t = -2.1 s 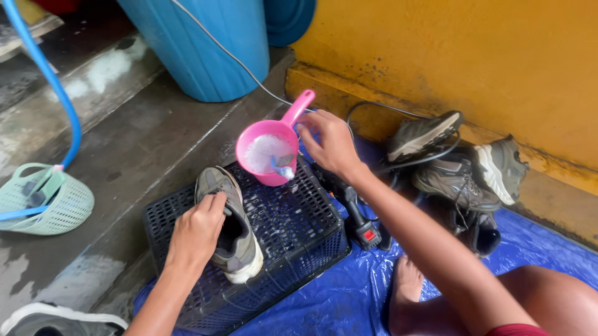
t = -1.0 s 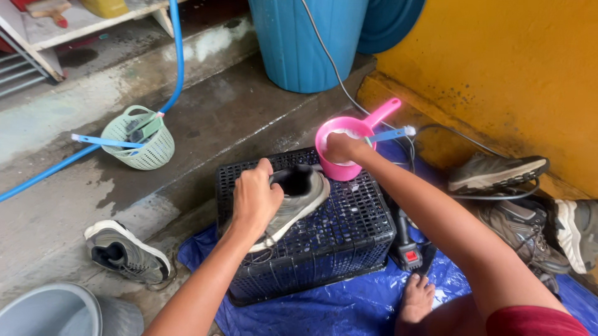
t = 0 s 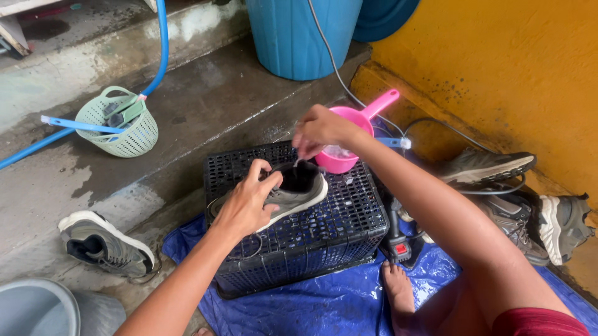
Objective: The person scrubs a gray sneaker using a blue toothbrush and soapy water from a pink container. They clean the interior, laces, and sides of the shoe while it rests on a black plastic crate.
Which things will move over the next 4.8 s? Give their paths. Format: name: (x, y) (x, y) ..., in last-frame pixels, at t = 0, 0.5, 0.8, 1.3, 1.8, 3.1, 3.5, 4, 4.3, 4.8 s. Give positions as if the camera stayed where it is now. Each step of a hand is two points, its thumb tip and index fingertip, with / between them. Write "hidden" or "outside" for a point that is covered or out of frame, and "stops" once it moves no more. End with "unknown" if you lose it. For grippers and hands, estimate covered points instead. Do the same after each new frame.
blue long-handled toothbrush: (388, 143) (388, 143) (388, 143) (388, 143) (388, 143) (388, 143) (372, 169) (369, 123) (348, 131) (299, 192)
left hand: (276, 209)/(277, 189) (274, 210)/(276, 187) (274, 209)/(278, 190) (274, 209)/(278, 188) (274, 209)/(277, 188) (265, 207)/(275, 195) (265, 208)/(275, 196) (266, 210)/(273, 193) (273, 208)/(272, 184) (273, 200)/(275, 177)
right hand: (297, 131)/(294, 144) (332, 152)/(330, 148) (318, 142)/(317, 139) (290, 139)/(286, 157) (329, 136)/(329, 145) (346, 148)/(351, 133) (343, 155)/(336, 143) (371, 124)/(368, 111) (347, 112)/(351, 104) (285, 182)/(281, 180)

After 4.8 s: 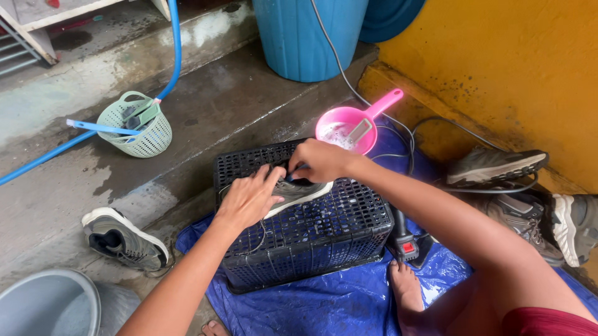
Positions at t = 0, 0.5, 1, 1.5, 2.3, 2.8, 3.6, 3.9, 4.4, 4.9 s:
gray sneaker with white sole: (292, 190) (283, 190) (281, 187) (281, 190) (283, 185) (282, 187) stops
blue long-handled toothbrush: (291, 177) (298, 172) (314, 164) (297, 163) (301, 163) (303, 173) (292, 178) (301, 171) (291, 175) (302, 172)
left hand: (280, 198)/(282, 175) (264, 216)/(260, 169) (259, 224)/(260, 169) (252, 223)/(257, 171) (255, 221)/(260, 169) stops
right hand: (291, 180)/(288, 178) (302, 174)/(298, 173) (329, 143)/(328, 147) (303, 151)/(298, 154) (313, 151)/(309, 155) (297, 184)/(296, 181) (295, 183)/(293, 185) (306, 168)/(306, 167) (291, 180)/(293, 181) (302, 179)/(298, 178)

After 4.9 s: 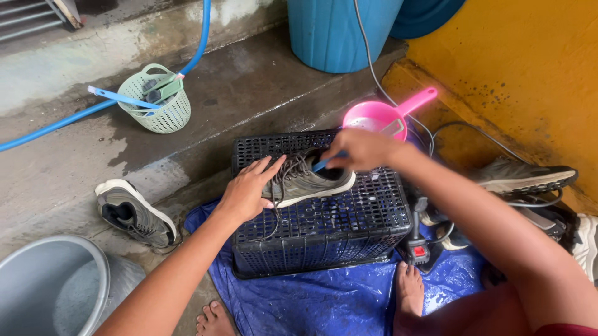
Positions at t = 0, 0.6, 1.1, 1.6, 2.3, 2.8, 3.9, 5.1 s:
blue long-handled toothbrush: (324, 163) (321, 159) (319, 162) (317, 165) (320, 161) (313, 166) (330, 157) (336, 158)
left hand: (271, 209)/(283, 158) (272, 208)/(283, 157) (273, 208)/(283, 157) (271, 207)/(269, 150) (280, 204)/(275, 160) stops
right hand: (325, 170)/(321, 169) (326, 160)/(322, 155) (314, 173)/(311, 173) (320, 167)/(317, 173) (332, 163)/(330, 161) (319, 166)/(320, 167) (346, 141)/(347, 141) (352, 136)/(356, 137)

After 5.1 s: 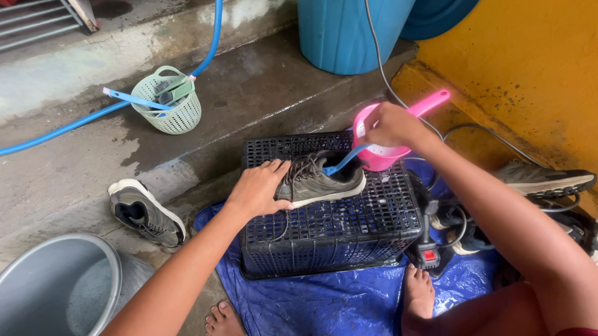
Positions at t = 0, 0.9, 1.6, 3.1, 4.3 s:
blue long-handled toothbrush: (346, 160) (342, 158) (331, 174) (323, 169) (331, 159)
right hand: (363, 138)/(366, 139) (355, 144)/(361, 141) (330, 172)/(338, 174) (331, 177)/(329, 174) (337, 158)/(334, 156)

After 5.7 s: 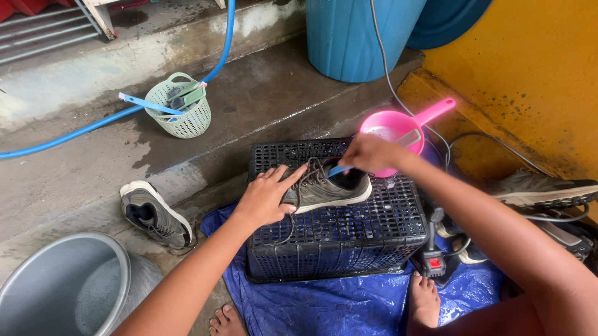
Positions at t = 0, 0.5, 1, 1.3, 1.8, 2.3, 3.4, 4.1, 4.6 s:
blue long-handled toothbrush: (339, 170) (345, 166) (334, 169) (346, 164) (331, 175) (345, 175) (333, 180) (331, 179) (341, 177)
left hand: (294, 211)/(307, 166) (309, 211)/(308, 164) (312, 207)/(301, 166) (311, 208)/(301, 164) (312, 204)/(301, 165) (310, 205)/(301, 165) (283, 216)/(304, 165) stops
right hand: (344, 166)/(341, 171) (344, 161)/(346, 155) (334, 174)/(332, 171) (348, 168)/(350, 162) (336, 178)/(333, 176) (358, 173)/(352, 170) (340, 181)/(338, 178) (332, 181)/(331, 177) (346, 174)/(347, 174)

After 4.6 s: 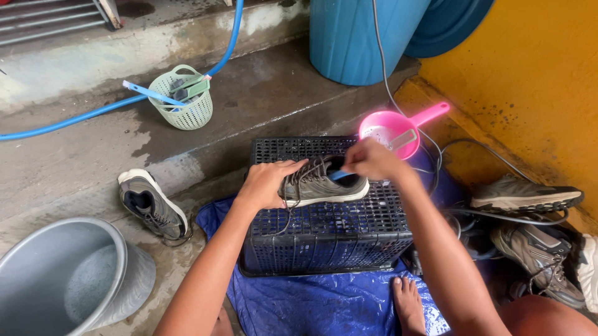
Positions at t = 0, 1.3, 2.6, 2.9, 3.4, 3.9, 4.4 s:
right hand: (345, 170)/(346, 170) (346, 170)/(343, 164) (334, 175)/(332, 172) (330, 171)/(329, 169) (341, 171)/(339, 168) (364, 162)/(365, 159) (327, 172)/(328, 171)

